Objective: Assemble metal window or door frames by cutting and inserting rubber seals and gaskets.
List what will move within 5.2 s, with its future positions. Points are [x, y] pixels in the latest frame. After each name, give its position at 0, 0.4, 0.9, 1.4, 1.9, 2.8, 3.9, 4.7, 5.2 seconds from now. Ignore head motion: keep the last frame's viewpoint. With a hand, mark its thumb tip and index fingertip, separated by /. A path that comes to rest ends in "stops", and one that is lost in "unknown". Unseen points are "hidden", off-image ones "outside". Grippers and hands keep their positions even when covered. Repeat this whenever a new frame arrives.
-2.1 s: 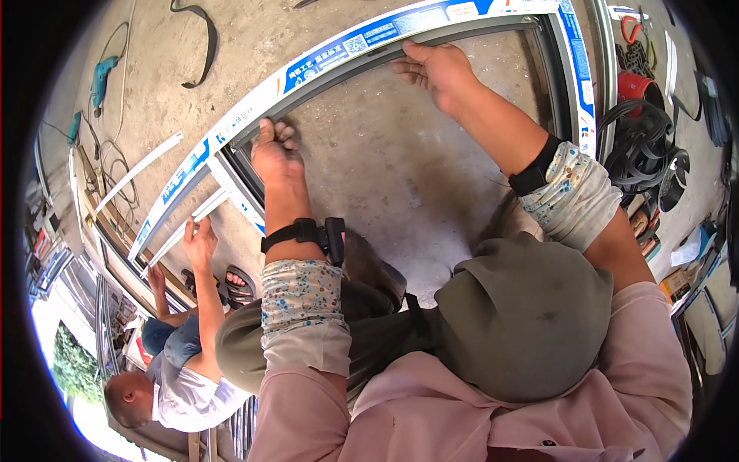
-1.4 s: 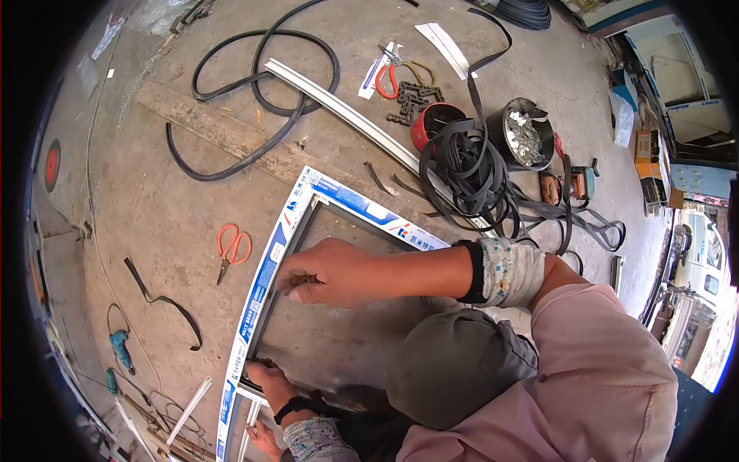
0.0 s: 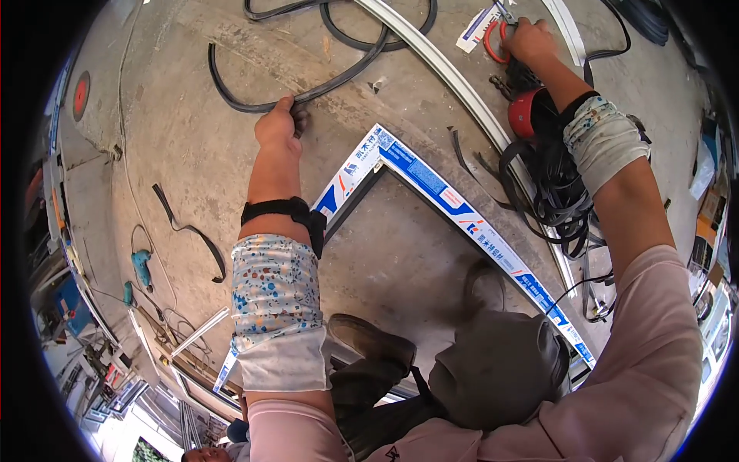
scissors with red and olive handles: [503, 29] [493, 20] outside [695, 272] [560, 363] [556, 350] [567, 343] [571, 349] [572, 349]
long black rubber seal strip: [323, 88] [239, 118] [233, 166] [497, 170] [555, 340] [560, 341] [443, 233] [436, 217] [447, 226]
left hand: [286, 96]/[289, 102] [114, 223]/[116, 216] [92, 162]/[97, 154] [442, 166]/[453, 138] [343, 227]/[334, 198] [344, 197]/[324, 177] [347, 193]/[328, 184] [345, 150]/[341, 137] [348, 153]/[336, 139]
right hand: [503, 39]/[520, 27] [493, 28]/[505, 19] outside [714, 211]/[713, 210] [562, 352]/[563, 354] [559, 344]/[557, 343] [570, 335]/[571, 334] [578, 342]/[577, 340] [579, 344]/[576, 341]

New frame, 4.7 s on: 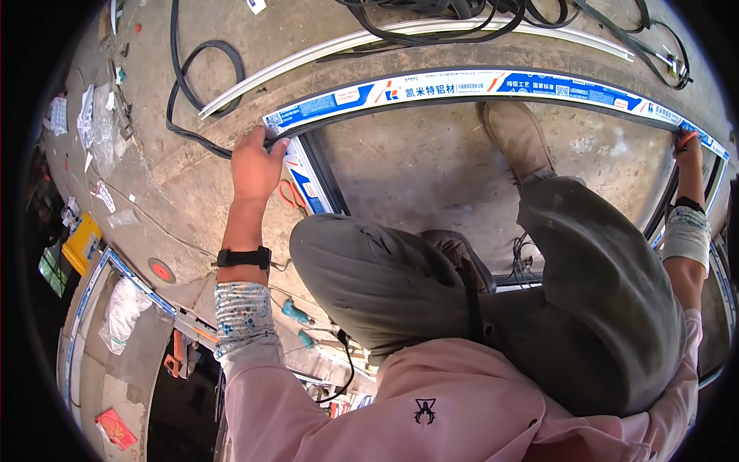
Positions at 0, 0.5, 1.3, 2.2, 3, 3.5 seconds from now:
scissors with red and olive handles: [686, 139] [685, 137] [687, 135] [416, 183] [420, 95] hidden
long black rubber seal strip: [381, 110] [384, 111] [382, 111] [338, 110] [212, 116] [445, 29]
left hand: [281, 141]/[272, 137] [283, 140]/[274, 140] [270, 148]/[267, 149] [318, 125]/[314, 118] [368, 121]/[354, 108] [320, 64]/[315, 20]
right hand: [687, 126]/[685, 124] [688, 128]/[683, 125] [682, 127]/[689, 133] [387, 211]/[384, 145] [399, 152]/[384, 93] unknown

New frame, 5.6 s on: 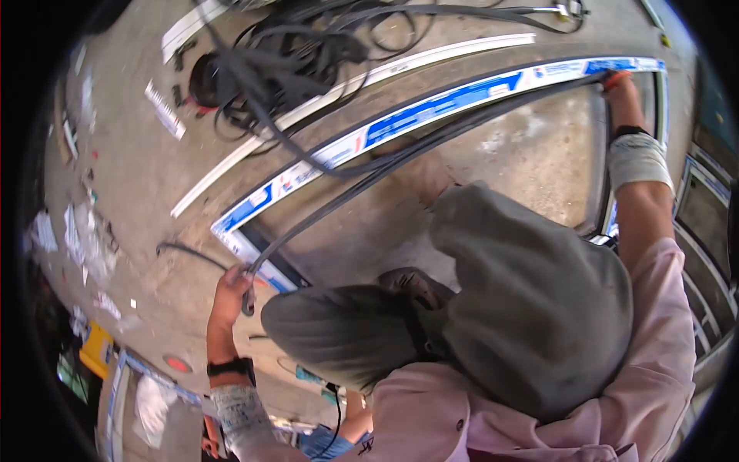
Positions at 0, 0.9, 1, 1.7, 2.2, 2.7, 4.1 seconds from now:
scissors with red and olive handles: [615, 81] [625, 81] [624, 79] [649, 64] [323, 256] [296, 283] [199, 191]
long black rubber seal strip: [369, 179] [314, 191] [313, 192] [321, 180] [254, 216] [246, 240] [237, 286]
first cut length of black rubber seal: [329, 171] [389, 145] [388, 145] [413, 134] [318, 177] stops
left hand: [253, 266]/[257, 258] [231, 233]/[227, 231] [231, 233]/[226, 231] [236, 226]/[232, 224] [236, 268]/[240, 266] [249, 269]/[253, 264] [280, 337]/[287, 335]
right hand: [580, 44]/[570, 43] [569, 52]/[568, 56] [574, 49]/[575, 53] [621, 32]/[632, 36] [320, 287]/[313, 243] [278, 309]/[276, 262] [189, 206]/[195, 204]

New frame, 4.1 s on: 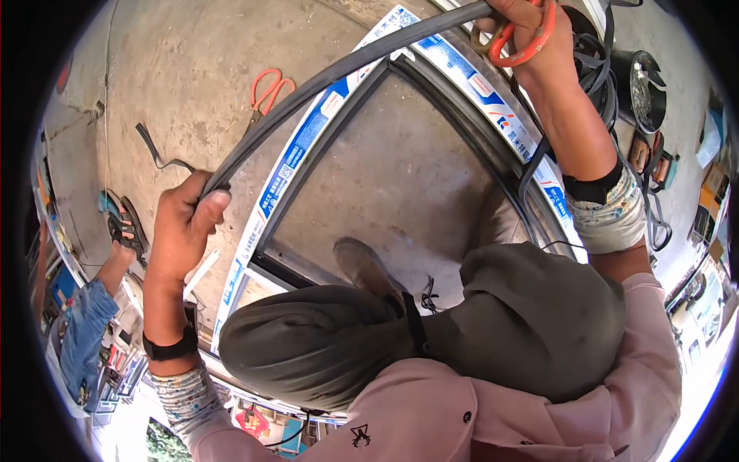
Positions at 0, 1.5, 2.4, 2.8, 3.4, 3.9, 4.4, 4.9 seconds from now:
scissors with red and olive handles: [520, 29] [440, 41] [449, 39] [444, 39] [408, 117] [286, 291] [284, 297] [355, 175]
long black rubber seal strip: [329, 75] [349, 144] [344, 159] [343, 158] [330, 170] [310, 170] [322, 169] [339, 167]
left hand: [235, 192]/[229, 194] [255, 271]/[252, 270] [252, 273]/[251, 274] [250, 272]/[248, 274] [236, 284]/[238, 285] [235, 283]/[234, 280] [242, 284]/[239, 280] [189, 195]/[184, 189]
right hand: outside/[481, 7] [411, 29]/[418, 26] [427, 20]/[429, 15] [419, 22]/[424, 18] [368, 128]/[390, 101] [272, 318]/[280, 280] [273, 310]/[284, 283] [349, 204]/[349, 174]

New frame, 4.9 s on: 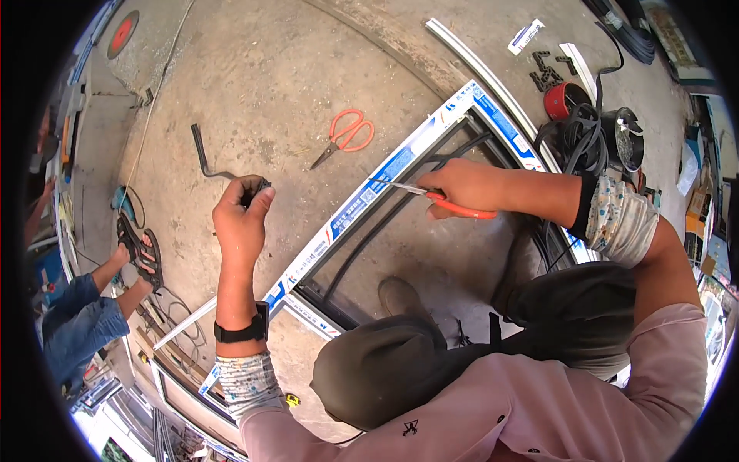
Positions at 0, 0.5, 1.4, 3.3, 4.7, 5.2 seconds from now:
scissors with red and olive handles: [436, 199] [546, 175] hidden hidden outside outside
short black rubber offcut: [256, 189] [277, 50] hidden hidden hidden hidden
left hand: [266, 193]/[260, 187] [235, 55]/[227, 54] unknown
right hand: [431, 221]/[429, 200] [548, 190]/[538, 161] unknown

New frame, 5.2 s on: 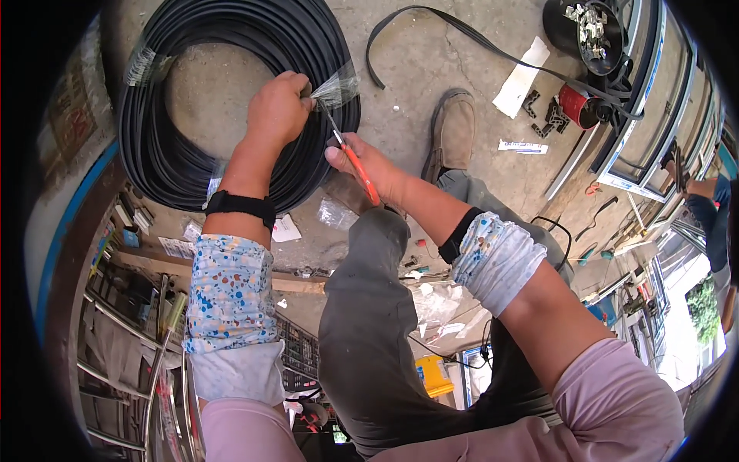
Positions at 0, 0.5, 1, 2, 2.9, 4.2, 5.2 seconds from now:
scissors with red and olive handles: [348, 152] [344, 153] [343, 120] [271, 209] [249, 211] [216, 34] outside
clear tape band: [335, 89] [331, 89] [322, 138] hidden hidden hidden hidden
clear tape band: [215, 187] [215, 187] [215, 187] [215, 187] [214, 194] [205, 43] [238, 24]
left hand: [309, 103]/[300, 95] [311, 93]/[307, 94] [318, 123]/[312, 120] [242, 194]/[210, 188] [227, 208]/[220, 203] [173, 46]/[158, 80] [169, 48]/[164, 62]
right hand: [321, 154]/[336, 147] [320, 152]/[331, 147] [310, 113]/[325, 117] [247, 230]/[279, 197] [222, 231]/[256, 216] [178, 72]/[214, 20] [171, 47]/outside

